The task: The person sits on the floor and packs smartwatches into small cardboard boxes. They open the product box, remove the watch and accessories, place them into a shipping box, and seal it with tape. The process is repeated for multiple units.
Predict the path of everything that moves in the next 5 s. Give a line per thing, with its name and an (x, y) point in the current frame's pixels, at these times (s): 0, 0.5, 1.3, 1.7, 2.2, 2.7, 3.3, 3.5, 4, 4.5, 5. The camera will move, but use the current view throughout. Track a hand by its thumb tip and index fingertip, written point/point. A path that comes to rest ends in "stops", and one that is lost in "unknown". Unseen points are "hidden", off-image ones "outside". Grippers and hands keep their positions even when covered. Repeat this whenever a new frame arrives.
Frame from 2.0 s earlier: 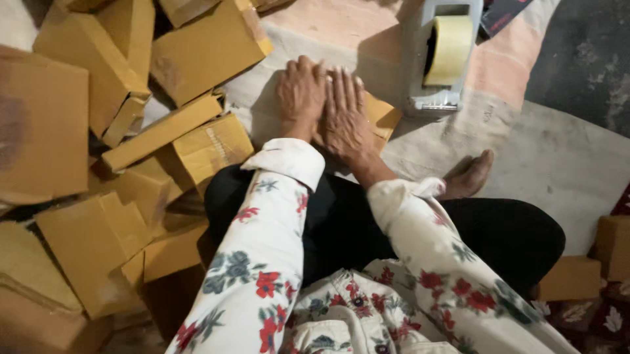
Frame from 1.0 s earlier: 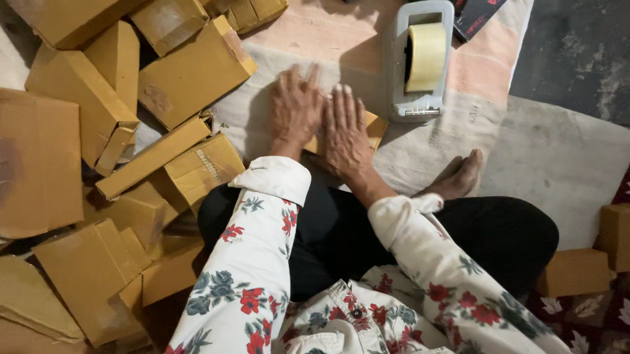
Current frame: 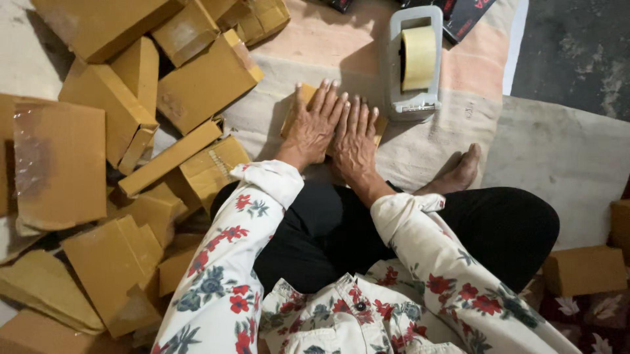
small taped brown cardboard box: (333, 122) (330, 117) (316, 111) (319, 109) (318, 113) (315, 116) (321, 116) (323, 118) (322, 100) (321, 101) (314, 102)
left hand: (330, 145)/(346, 93) (326, 137)/(338, 86) (316, 142)/(318, 80) (317, 142)/(321, 87) (320, 92)/(288, 72) (319, 82)/(285, 82) (316, 86)/(273, 80) (320, 88)/(281, 89) (300, 134)/(292, 100) (307, 89)/(285, 68) (294, 65)/(289, 67)
right hand: (331, 134)/(348, 99) (326, 134)/(345, 95) (323, 134)/(325, 85) (324, 113)/(335, 81) (323, 98)/(345, 86) (327, 81)/(347, 89) (325, 95)/(349, 94) (330, 90)/(347, 97) (347, 134)/(355, 102) (313, 107)/(351, 80) (300, 73)/(310, 76)

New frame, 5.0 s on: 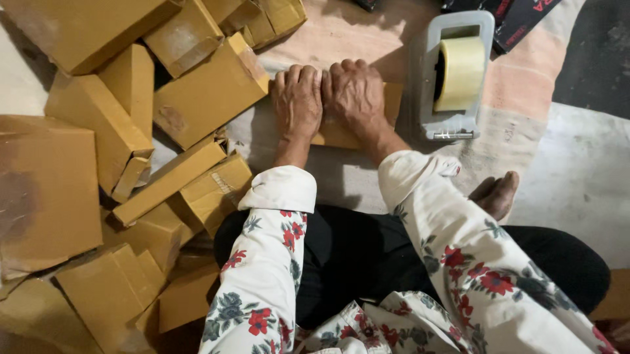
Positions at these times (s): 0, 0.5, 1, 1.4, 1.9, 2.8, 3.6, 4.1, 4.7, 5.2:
small taped brown cardboard box: (340, 113) (339, 116) (349, 112) (346, 112) (345, 115) (342, 113) (346, 104) (343, 103) (456, 83) outside
left hand: (321, 72)/(314, 74) (315, 72)/(298, 81) (332, 103)/(312, 97) (327, 94)/(305, 71) (363, 80)/(328, 65) (386, 68)/(376, 55) (354, 163)/(322, 125) (322, 157)/(313, 111) (351, 159)/(359, 152) (363, 197)/(354, 180)
right hand: (326, 80)/(337, 83) (354, 135)/(390, 119) (341, 54)/(349, 53) (324, 55)/(334, 52) (343, 138)/(378, 109) (374, 141)/(379, 127) (351, 145)/(377, 114) (382, 150)/(387, 113) (476, 164)/(457, 149) outside

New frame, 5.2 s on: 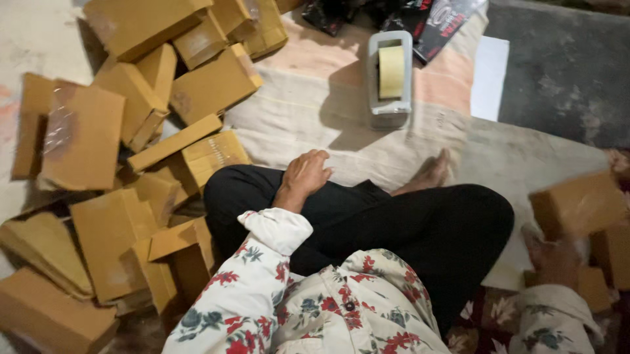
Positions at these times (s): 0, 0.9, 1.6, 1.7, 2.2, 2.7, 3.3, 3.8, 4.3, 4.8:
small taped brown cardboard box: (579, 205) hidden hidden hidden (493, 188) stops
black ULTRA smartwatch box (printed lid): (445, 22) (445, 22) (436, 0) (443, 9) (304, 94) (295, 113) (287, 108) (263, 100) (286, 112) (289, 106)
white tray with smartwatch and accessories: hidden hidden hidden hidden hidden (305, 121) (321, 130) (325, 131) (331, 94) (351, 88)
left hand: (332, 171)/(327, 159) (297, 110)/(290, 116) (305, 118)/(297, 120) (301, 110)/(294, 113) (293, 92)/(285, 93) (302, 116)/(296, 120) (283, 115)/(276, 113) (266, 115)/(255, 105) (301, 130)/(289, 99) (307, 104)/(322, 101)
right hand: (593, 203)/(587, 197) (442, 43)/(442, 50) (442, 18)/(444, 16) (465, 17)/(467, 13) (316, 124)/(325, 113) (307, 137)/(310, 126) (339, 132)/(335, 130) (338, 136)/(336, 132) (345, 108)/(349, 100) (352, 118)/(360, 107)

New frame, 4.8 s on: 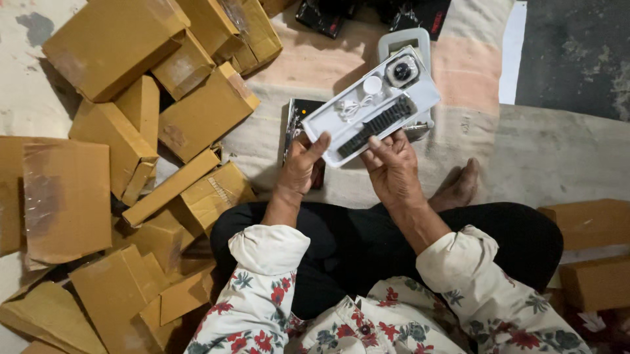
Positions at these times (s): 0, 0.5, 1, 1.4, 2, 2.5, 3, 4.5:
white tray with smartwatch and accessories: (370, 106) (358, 129) (352, 134) (345, 129) (343, 127) (338, 121) (355, 137) (356, 110)
left hand: (320, 135)/(335, 123) (305, 118)/(326, 123) (294, 117)/(317, 126) (284, 115)/(308, 117) (279, 115)/(302, 113) (272, 113)/(305, 109) (316, 125)/(321, 123) (329, 134)/(326, 116)
right hand: (375, 143)/(382, 127) (359, 140)/(402, 96) (322, 162)/(360, 107) (330, 167)/(359, 117) (312, 198)/(332, 142) (373, 151)/(407, 123) (411, 128)/(403, 120) (410, 125)/(405, 110)

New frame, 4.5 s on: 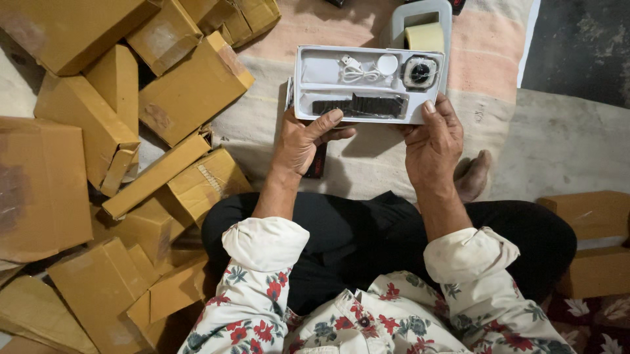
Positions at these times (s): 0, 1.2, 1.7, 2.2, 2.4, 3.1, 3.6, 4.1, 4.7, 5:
black ULTRA smartwatch box (printed lid): (307, 138) (307, 138) (309, 115) (301, 83) (345, 87) (377, 91) (367, 102) (339, 87) (355, 72) (355, 72)
white tray with smartwatch and accessories: (369, 85) (374, 83) (429, 45) (405, 88) (380, 99) (379, 121) hidden hidden hidden hidden
left hand: (337, 113)/(334, 91) (337, 114)/(336, 91) (338, 142)/(289, 95) (303, 97)/(298, 71) (326, 126)/(328, 65) (363, 136)/(363, 64) (368, 151)/(370, 79) (345, 121)/(318, 83) (314, 105)/(307, 86) (259, 76)/(258, 67)
right hand: (430, 104)/(425, 85) (407, 115)/(413, 93) (468, 88)/(463, 77) (464, 86)/(448, 90) (423, 92)/(414, 93) (405, 105)/(398, 94) (417, 103)/(394, 102) (352, 123)/(361, 107) (360, 135)/(376, 131) (342, 143)/(339, 149)

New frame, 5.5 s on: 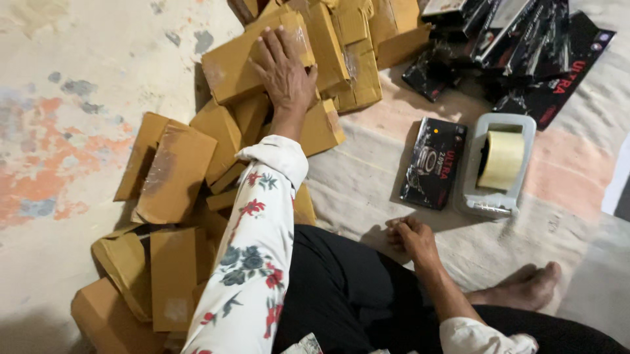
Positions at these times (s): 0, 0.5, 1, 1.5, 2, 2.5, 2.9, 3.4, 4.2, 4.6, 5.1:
black ULTRA smartwatch box (printed lid): (433, 163) (433, 163) (433, 163) (433, 163) (433, 163) (432, 164) (434, 165) (428, 178) (467, 126) (453, 135) (460, 138)
open-ended brown cardboard box: (256, 57) (337, 112) (414, 212) (418, 213) (415, 214) (367, 198) (377, 191) (383, 194) (404, 197) (408, 202) (406, 204)
left hand: (312, 67)/(277, 28) (320, 104)/(309, 98) (415, 186)/(414, 187) (424, 206)/(400, 179) (391, 209)/(404, 199) (352, 188)/(361, 162) (354, 176)/(358, 155) (356, 166)/(370, 161) (378, 155)/(400, 162) (383, 159)/(401, 167) (382, 158)/(393, 172)
right hand: (397, 221)/(391, 224) (429, 199)/(428, 190) (439, 198)/(458, 191) (448, 203)/(463, 189) (457, 193)/(463, 193) (427, 160)/(432, 156) (429, 133)/(438, 115) (418, 155)/(433, 135) (525, 95)/(527, 90) (490, 97)/(499, 84) (519, 110)/(527, 115)

